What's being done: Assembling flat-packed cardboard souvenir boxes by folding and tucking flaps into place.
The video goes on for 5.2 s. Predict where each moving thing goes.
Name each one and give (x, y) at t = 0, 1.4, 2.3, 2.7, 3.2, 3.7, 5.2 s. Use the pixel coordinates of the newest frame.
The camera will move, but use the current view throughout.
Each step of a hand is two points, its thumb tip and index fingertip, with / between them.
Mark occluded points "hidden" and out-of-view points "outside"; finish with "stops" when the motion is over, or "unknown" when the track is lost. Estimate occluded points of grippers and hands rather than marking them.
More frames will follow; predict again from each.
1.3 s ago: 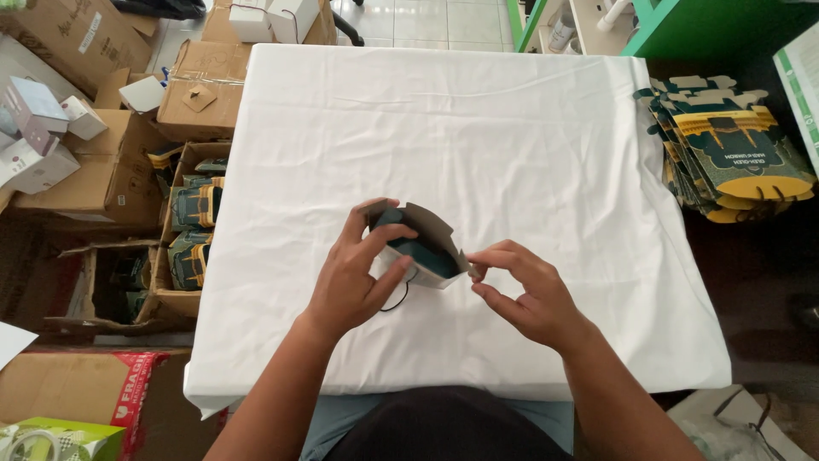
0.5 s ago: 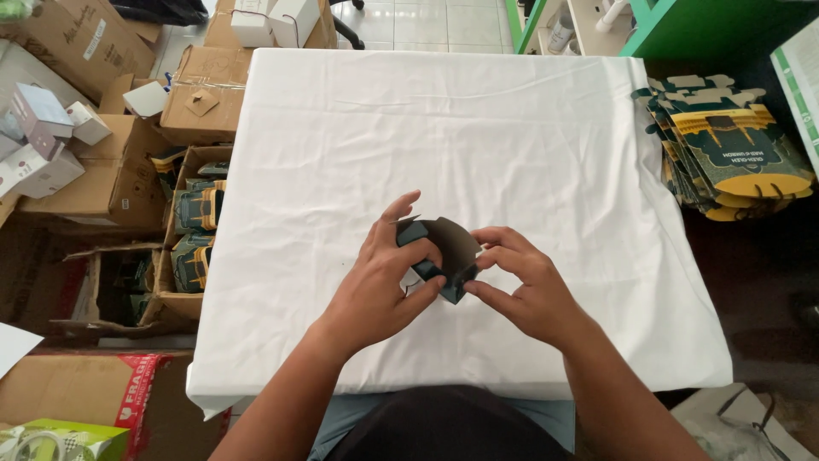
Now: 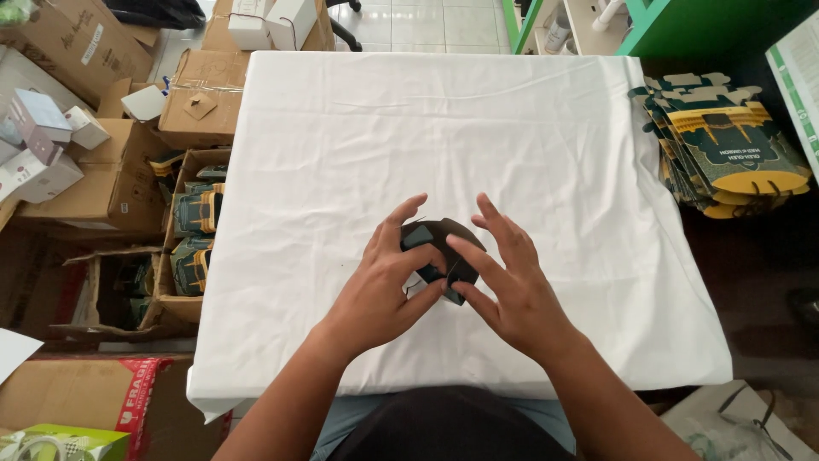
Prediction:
left hand: (450, 286)/(444, 277) (447, 282)/(450, 274) (448, 267)/(415, 208) (434, 270)/(447, 239) (446, 277)/(425, 222) (444, 282)/(414, 239) (429, 282)/(425, 256)
right hand: (454, 279)/(447, 242) (466, 267)/(462, 251) (459, 279)/(457, 254) (457, 279)/(449, 256) (440, 265)/(450, 259) (446, 254)/(446, 252) (451, 269)/(452, 269)

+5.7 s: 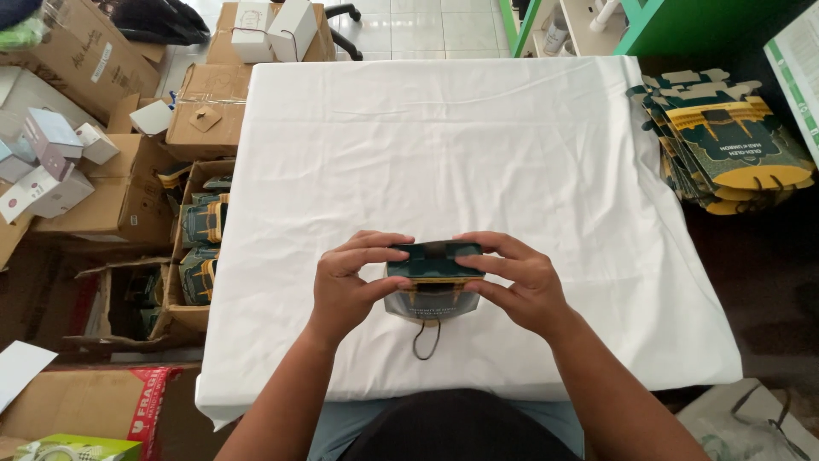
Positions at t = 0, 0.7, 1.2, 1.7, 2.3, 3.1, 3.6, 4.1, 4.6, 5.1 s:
green and yellow souvenir box: (433, 277) (433, 260) (436, 257) (452, 298) (456, 302) (452, 253) (463, 234) (459, 220) (430, 193) (445, 222)
left hand: (416, 283)/(408, 254) (414, 251)/(409, 213) (466, 304)/(431, 236) (466, 359)/(457, 310) (461, 363)/(441, 294) (480, 310)/(442, 263) (449, 256)/(448, 228) (415, 238)/(420, 208) (359, 185)/(361, 183) (448, 256)/(399, 180)
right hand: (463, 285)/(455, 259) (446, 292)/(452, 258) (459, 310)/(456, 271) (471, 264)/(483, 244) (474, 288)/(486, 280) (441, 303)/(485, 228) (479, 262)/(479, 230) (521, 242)/(491, 186) (460, 225)/(496, 157) (437, 215)/(436, 167)

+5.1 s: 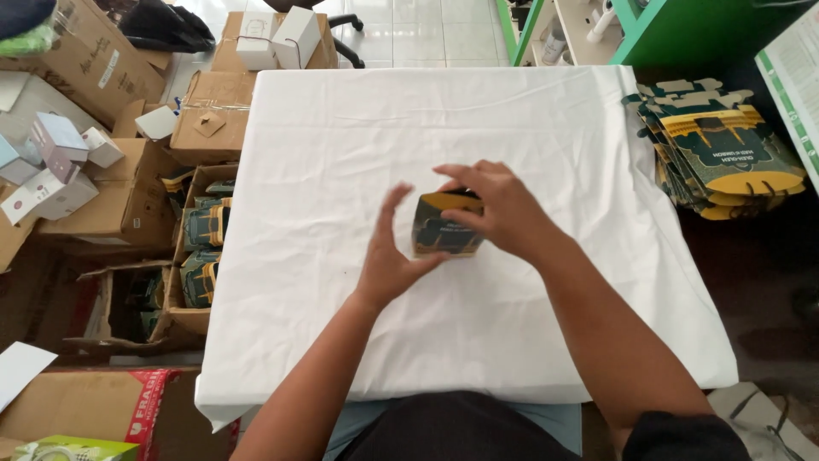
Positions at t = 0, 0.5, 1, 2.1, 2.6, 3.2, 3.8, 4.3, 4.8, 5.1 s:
left hand: (449, 258)/(402, 183) (449, 257)/(417, 205) (445, 257)/(406, 211) (439, 259)/(415, 220) (444, 259)/(414, 208) (428, 236)/(436, 219) (427, 233)/(434, 224) (425, 235)/(429, 222) (438, 244)/(431, 231) (435, 244)/(436, 235)
right hand: (439, 217)/(439, 171) (453, 235)/(467, 193) (461, 215)/(473, 218) (457, 185)/(463, 183) (455, 211)/(468, 223) (464, 234)/(465, 215) (473, 230)/(467, 215) (474, 227)/(463, 217) (466, 238)/(466, 222) (463, 235)/(464, 229)

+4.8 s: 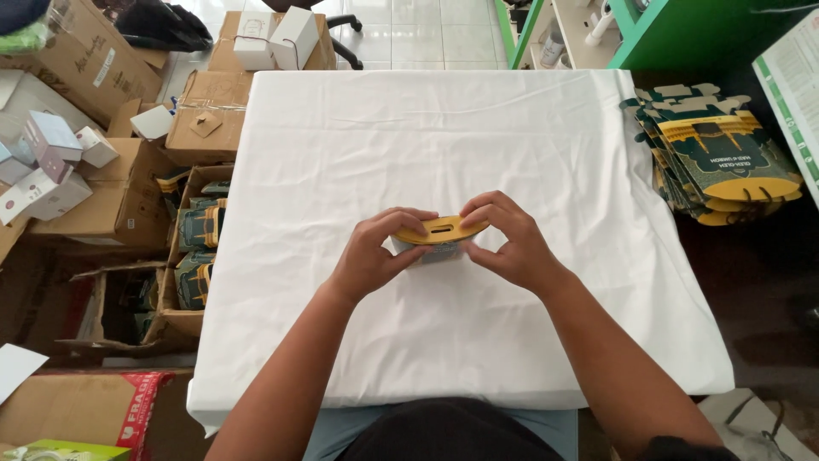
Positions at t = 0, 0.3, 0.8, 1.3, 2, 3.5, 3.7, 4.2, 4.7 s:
green and yellow souvenir box: (440, 237) (439, 238) (443, 239) (443, 239) (432, 239) (448, 276) (452, 279) (433, 231) (298, 225)
left hand: (432, 250)/(425, 236) (429, 249)/(430, 240) (430, 248)/(432, 244) (435, 248)/(433, 243) (431, 244)/(430, 240) (379, 195)/(403, 217) (382, 186)/(405, 218) (354, 164)/(385, 177) (311, 248)/(285, 229)
right hand: (460, 243)/(460, 227) (457, 240)/(459, 234) (448, 216)/(449, 218) (483, 221)/(461, 221) (431, 226)/(438, 225) (504, 187)/(487, 208) (513, 185)/(494, 208) (460, 254)/(454, 225) (385, 321)/(378, 279)

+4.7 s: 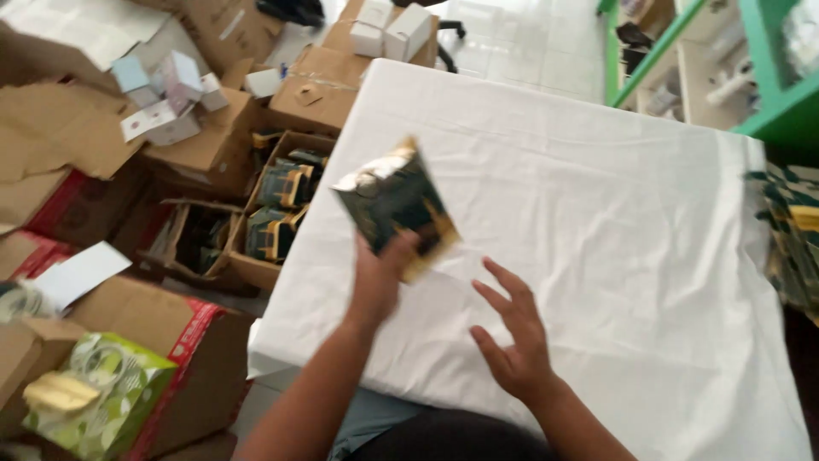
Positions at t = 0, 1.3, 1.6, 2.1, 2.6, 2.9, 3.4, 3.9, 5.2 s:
green and yellow souvenir box: (397, 211) (285, 212) stops
green and yellow souvenir box: (800, 230) (800, 230) (800, 230) outside outside (559, 250) (554, 234) (532, 260) (541, 262)
left hand: (412, 236)/(389, 212) (519, 283)/(519, 247) (523, 282)/(520, 251) (522, 281)/(519, 251) (519, 267)/(515, 240) (507, 264)/(508, 241) (500, 259)/(452, 208) (529, 334)/(486, 214) (519, 318)/(510, 238)
right hand: (474, 327)/(477, 284) (528, 328)/(530, 303) (803, 244)/outside outside (755, 280)/(741, 273) (577, 264)/(543, 276) (528, 288)/(535, 286) (486, 312)/(507, 315) (571, 289)/(563, 257)

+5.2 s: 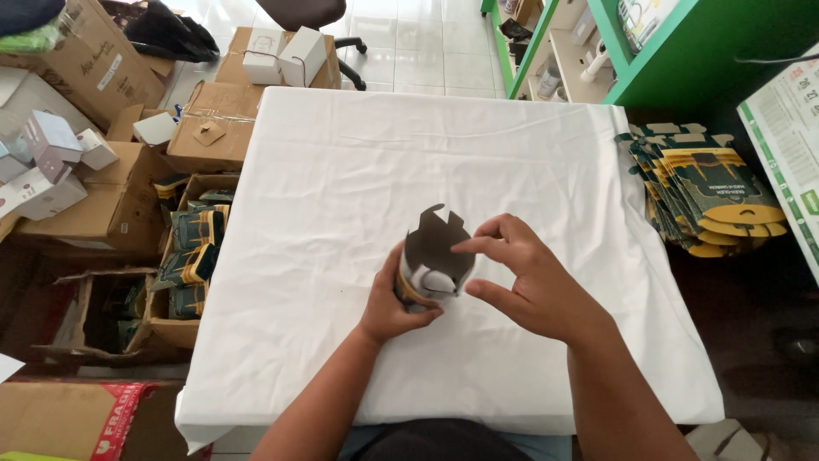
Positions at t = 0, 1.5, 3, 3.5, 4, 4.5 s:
green and yellow souvenir box: (435, 260) (450, 264) (459, 266) (475, 261) stops
left hand: (443, 315)/(419, 240) (418, 281)/(384, 236) (463, 269)/(460, 254) (471, 284)/(468, 275) (473, 284)/(471, 275) (478, 291)/(473, 279)
right hand: (468, 279)/(458, 250) (491, 267)/(485, 276) (496, 294)/(482, 274) (486, 280)/(490, 274) (489, 272)/(493, 268) (486, 276)/(484, 277)

